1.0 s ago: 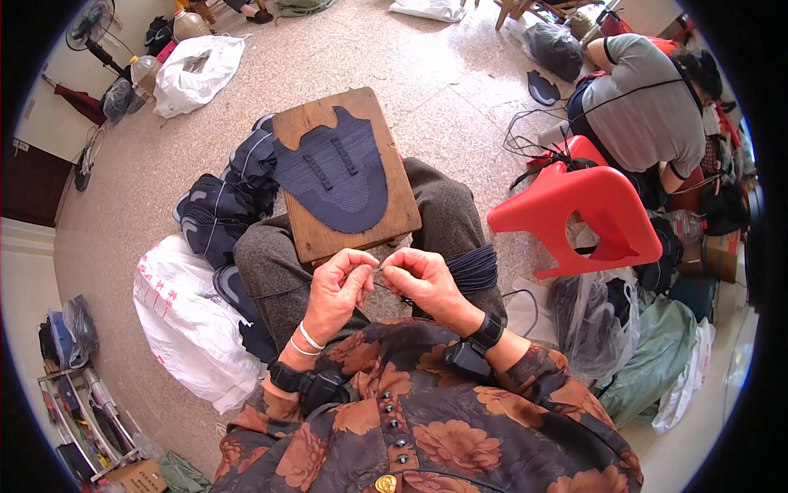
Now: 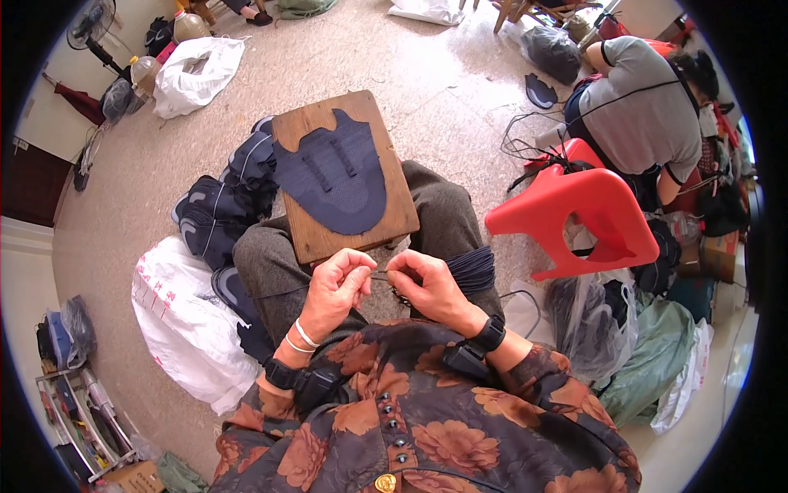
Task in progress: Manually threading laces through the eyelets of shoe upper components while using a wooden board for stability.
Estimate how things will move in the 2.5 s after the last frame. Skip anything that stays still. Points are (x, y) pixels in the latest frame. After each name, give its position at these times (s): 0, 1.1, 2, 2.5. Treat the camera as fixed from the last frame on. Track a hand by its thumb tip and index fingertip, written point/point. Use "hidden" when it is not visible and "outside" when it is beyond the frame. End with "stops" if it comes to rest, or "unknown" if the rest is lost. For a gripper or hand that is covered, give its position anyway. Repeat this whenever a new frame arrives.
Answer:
left hand: (368, 266)/(374, 265) (381, 275)/(389, 274) (370, 278)/(377, 279) (350, 269)/(361, 268)
right hand: (392, 274)/(394, 271) (399, 278)/(395, 280) (387, 284)/(384, 284) (401, 256)/(398, 254)

